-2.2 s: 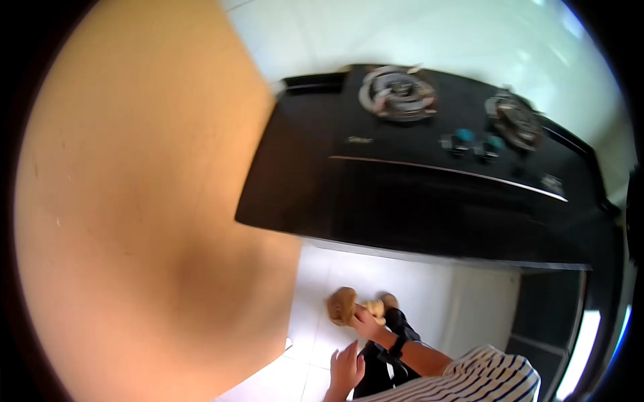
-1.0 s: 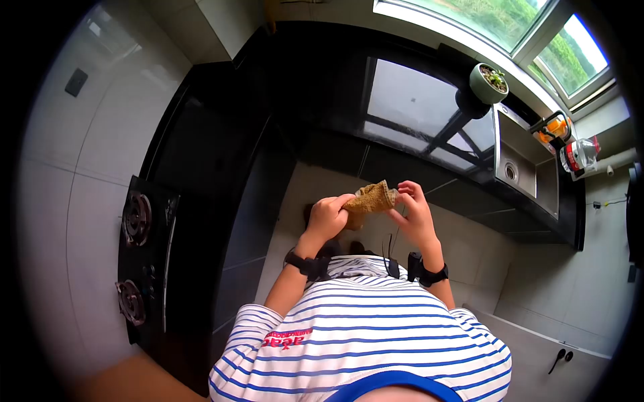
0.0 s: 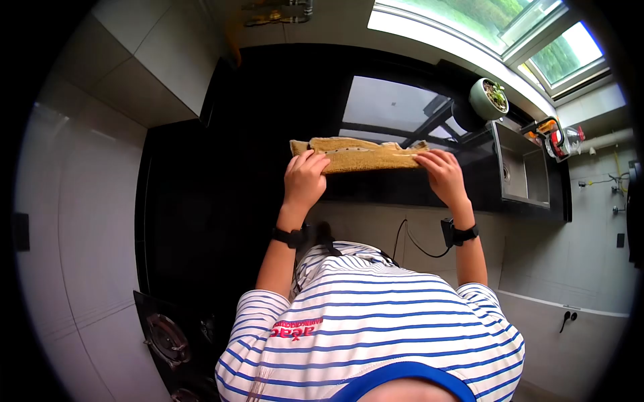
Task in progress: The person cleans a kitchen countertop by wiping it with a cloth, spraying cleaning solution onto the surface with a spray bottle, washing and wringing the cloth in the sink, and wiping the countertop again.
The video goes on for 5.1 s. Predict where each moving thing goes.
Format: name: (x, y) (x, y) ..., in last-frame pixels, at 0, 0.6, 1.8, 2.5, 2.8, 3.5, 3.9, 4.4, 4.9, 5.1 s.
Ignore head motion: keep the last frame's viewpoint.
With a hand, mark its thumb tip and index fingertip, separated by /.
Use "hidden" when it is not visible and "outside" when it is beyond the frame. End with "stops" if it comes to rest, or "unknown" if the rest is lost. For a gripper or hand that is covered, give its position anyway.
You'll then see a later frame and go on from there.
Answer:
brown cleaning cloth: (359, 156) (373, 157) (350, 105) (369, 192) (366, 196) (428, 202) (468, 209) (500, 205) (512, 203) (518, 201)
left hand: (317, 169)/(327, 156) (376, 160)/(369, 136) (347, 101)/(336, 90) (369, 201)/(369, 181) (366, 206)/(370, 187) (423, 208)/(417, 191) (466, 224)/(464, 208) (499, 222)/(502, 208) (512, 219)/(515, 206) (517, 216)/(520, 204)
right hand: (430, 170)/(418, 157) (384, 172)/(393, 156) (353, 107)/(357, 95) (374, 214)/(380, 198) (367, 219)/(376, 204) (440, 214)/(443, 204) (478, 213)/(480, 203) (505, 210)/(507, 201) (517, 208)/(520, 200) (523, 207)/(527, 200)

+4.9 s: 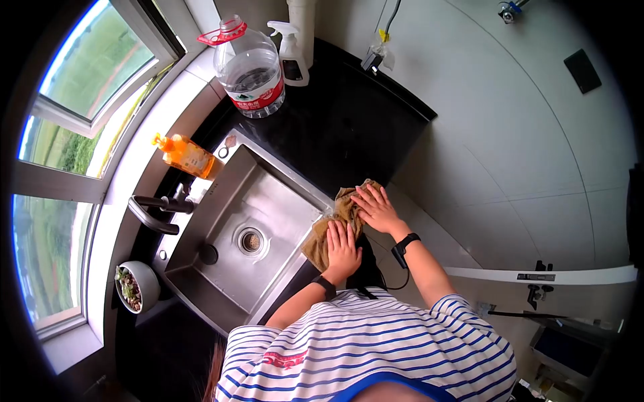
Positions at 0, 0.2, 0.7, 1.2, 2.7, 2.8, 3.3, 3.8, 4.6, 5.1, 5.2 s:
brown cleaning cloth: (340, 221) (354, 197) (369, 148) (357, 126) (352, 160) (342, 163) (344, 157) stops
white spray bottle: (293, 58) (293, 58) (293, 58) (293, 58) (293, 58) (293, 58) (293, 58) (320, 65) (354, 140) (398, 53) (397, 62)
left hand: (361, 247)/(347, 223) (374, 221)/(360, 199) (383, 162)/(371, 143) (379, 136)/(360, 120) (332, 167)/(330, 149) (322, 172)/(316, 155) (342, 176)/(323, 158) (344, 174)/(325, 156) (382, 185)/(319, 156) (349, 177)/(311, 163) (340, 185)/(303, 172)
right hand: (359, 213)/(351, 196) (377, 189)/(371, 170) unknown

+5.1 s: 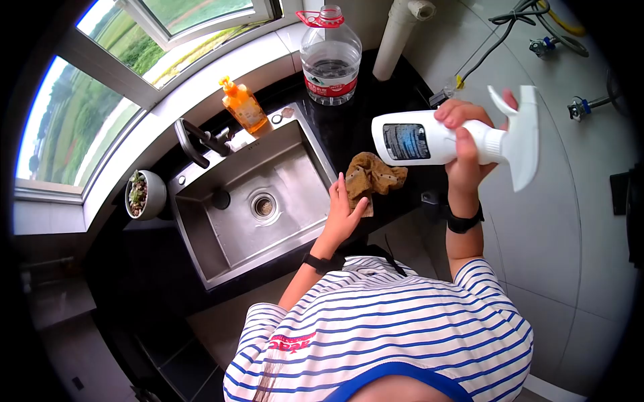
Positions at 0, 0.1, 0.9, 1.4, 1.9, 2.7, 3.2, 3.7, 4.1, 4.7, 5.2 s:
white spray bottle: (443, 139) (437, 145) (440, 180) (469, 172) (472, 164) (477, 162) (483, 164) (479, 169) (482, 172) (475, 147) (477, 138)
left hand: (363, 200)/(339, 173) (353, 201)/(330, 176) (345, 197)/(328, 174) (399, 187)/(388, 163) (402, 190)/(390, 167) (409, 186)/(399, 164) (419, 183)/(410, 161) (415, 179)/(407, 156) (410, 178)/(402, 156) (408, 182)/(400, 159) (405, 182)/(395, 160)
right hand: (444, 128)/(471, 85) (435, 138)/(454, 100) (447, 156)/(459, 142) (479, 149)/(492, 141) (481, 146)/(491, 137) (495, 142)/(495, 124) (493, 145)/(502, 142) (486, 148)/(495, 142) (489, 151)/(499, 146) (485, 121)/(494, 115) (486, 116)/(496, 105)

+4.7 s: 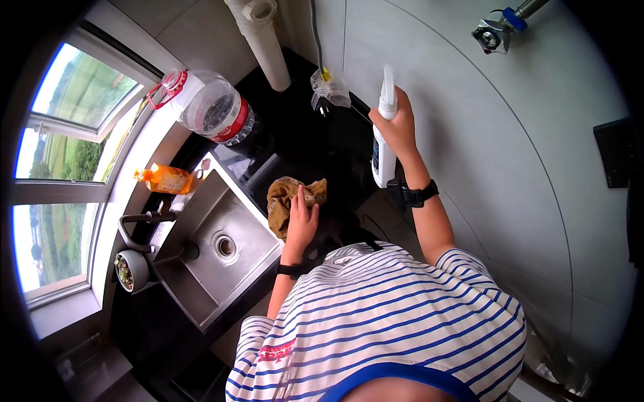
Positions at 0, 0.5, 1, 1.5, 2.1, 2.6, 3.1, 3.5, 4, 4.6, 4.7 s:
brown cleaning cloth: (293, 202) (293, 202) (293, 202) (293, 202) (293, 202) (295, 202) (283, 190) (294, 196) (311, 207) stops
white spray bottle: (383, 138) (381, 127) (395, 135) (404, 158) (397, 186) (357, 195) (322, 190) (342, 192) (398, 154) (370, 181) (365, 182)
left hand: (316, 205)/(300, 184) (312, 207)/(294, 187) (318, 205)/(300, 185) (316, 206)/(300, 186) (319, 210)/(304, 189) (311, 209)/(309, 192) (284, 204)/(284, 188) (307, 210)/(306, 194) (321, 223)/(323, 205) (316, 223)/(321, 205) (315, 223)/(320, 206)
right hand: (375, 107)/(388, 92) (372, 101)/(385, 80) (388, 110)/(403, 87) (400, 135)/(417, 122) (392, 160)/(403, 143) (341, 192)/(339, 164) (306, 191)/(294, 160) (329, 185)/(318, 158) (393, 128)/(406, 112) (357, 163)/(356, 135) (352, 164)/(350, 137)

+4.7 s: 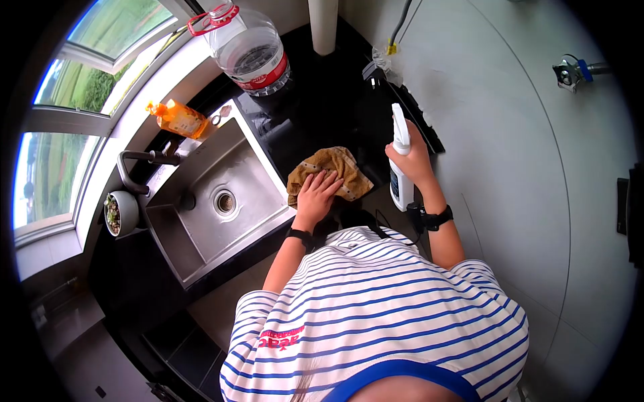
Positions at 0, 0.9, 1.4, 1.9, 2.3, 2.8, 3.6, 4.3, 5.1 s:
brown cleaning cloth: (328, 175) (312, 171) (304, 170) (304, 170) (302, 169) (298, 170) stops
white spray bottle: (401, 166) (390, 169) (396, 170) (393, 173) (387, 177) (344, 167) (349, 140) (343, 147) (358, 150)
right hand: (392, 145)/(397, 119) (368, 153)/(366, 135) (380, 146)/(384, 133) (381, 143)/(387, 129) (374, 147)/(380, 130) (318, 145)/(320, 131) (325, 118)/(323, 97) (316, 133)/(316, 100) (326, 122)/(328, 119)

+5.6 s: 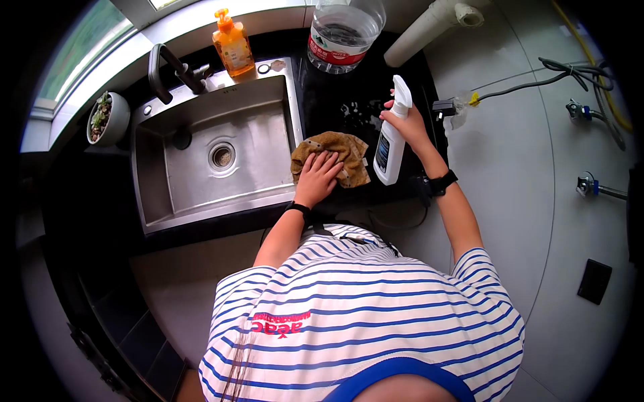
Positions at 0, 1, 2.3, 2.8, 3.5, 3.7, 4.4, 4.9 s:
brown cleaning cloth: (331, 159) (334, 157) (361, 173) (346, 170) (377, 172) (378, 176) (385, 181) (377, 174)
white spray bottle: (391, 139) (329, 69) stops
left hand: (334, 179)/(342, 162) (336, 178)/(344, 161) (375, 192)/(378, 189) (360, 183)/(366, 175) (392, 193)/(398, 186) (391, 198)/(397, 192) (397, 206)/(408, 198) (382, 197)/(395, 183)
right hand: (381, 113)/(390, 92) (327, 75)/(360, 51) (382, 188)/(387, 175) (364, 174)/(367, 164) (397, 188)/(404, 177) (397, 190)/(403, 178) (407, 197)/(411, 188) (394, 181)/(401, 174)

